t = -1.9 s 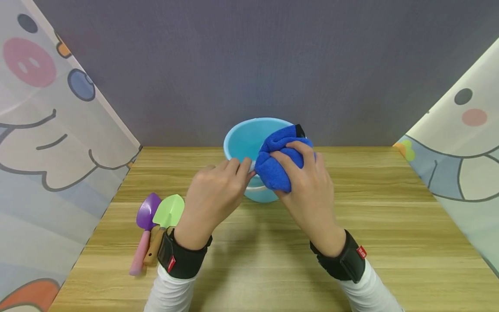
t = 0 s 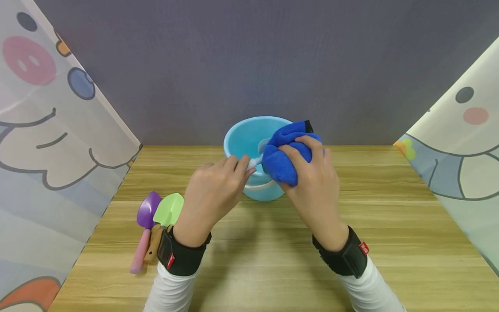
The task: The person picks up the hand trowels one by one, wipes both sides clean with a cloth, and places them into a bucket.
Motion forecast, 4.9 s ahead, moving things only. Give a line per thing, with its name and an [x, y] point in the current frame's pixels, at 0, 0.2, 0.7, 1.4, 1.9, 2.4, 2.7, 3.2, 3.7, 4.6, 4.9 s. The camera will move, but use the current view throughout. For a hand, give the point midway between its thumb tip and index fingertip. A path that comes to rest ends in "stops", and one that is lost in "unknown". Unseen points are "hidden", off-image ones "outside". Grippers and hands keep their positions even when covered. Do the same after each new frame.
blue cloth: [287, 153] [290, 151] [294, 148] [301, 147] [304, 146] [305, 146] [306, 146] [319, 143] [321, 141] stops
light blue plastic trowel: [256, 161] [256, 160] [258, 158] [258, 157] [259, 157] [257, 157] [255, 158] [247, 155] [243, 154] hidden hidden
left hand: [246, 167] [245, 168] [243, 167] [243, 166] [243, 165] [241, 166] [240, 165] [234, 162] [229, 163] [259, 160] [261, 164]
right hand: [278, 164] [281, 162] [285, 158] [293, 153] [296, 151] [299, 150] [299, 150] [314, 144] [317, 141] [321, 138] [320, 138]

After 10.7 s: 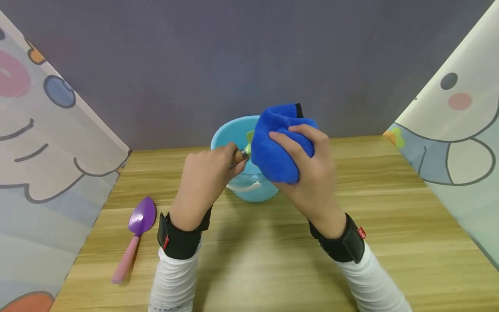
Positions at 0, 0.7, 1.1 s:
blue cloth: [279, 144] [256, 148] [251, 150]
green trowel with wooden handle: [245, 154] [229, 161] [224, 162]
left hand: [232, 163] [223, 167] [217, 168]
right hand: [269, 155] [246, 161] [240, 165]

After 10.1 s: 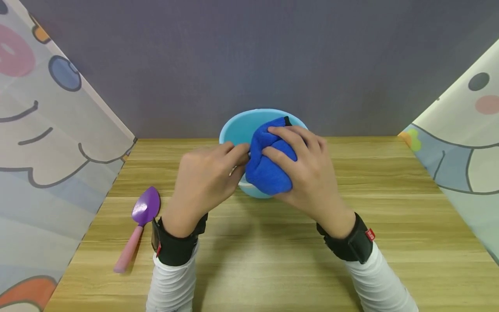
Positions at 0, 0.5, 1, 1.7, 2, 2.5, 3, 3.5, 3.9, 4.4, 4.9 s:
blue cloth: [271, 157] [274, 156] [280, 153] [288, 151] [291, 151] [295, 151] [299, 150] [303, 149] [306, 149] [311, 147] [312, 145]
right hand: [260, 172] [264, 171] [271, 169] [278, 164] [282, 160] [287, 157] [292, 156] [298, 153] [302, 149] [307, 142] [309, 139]

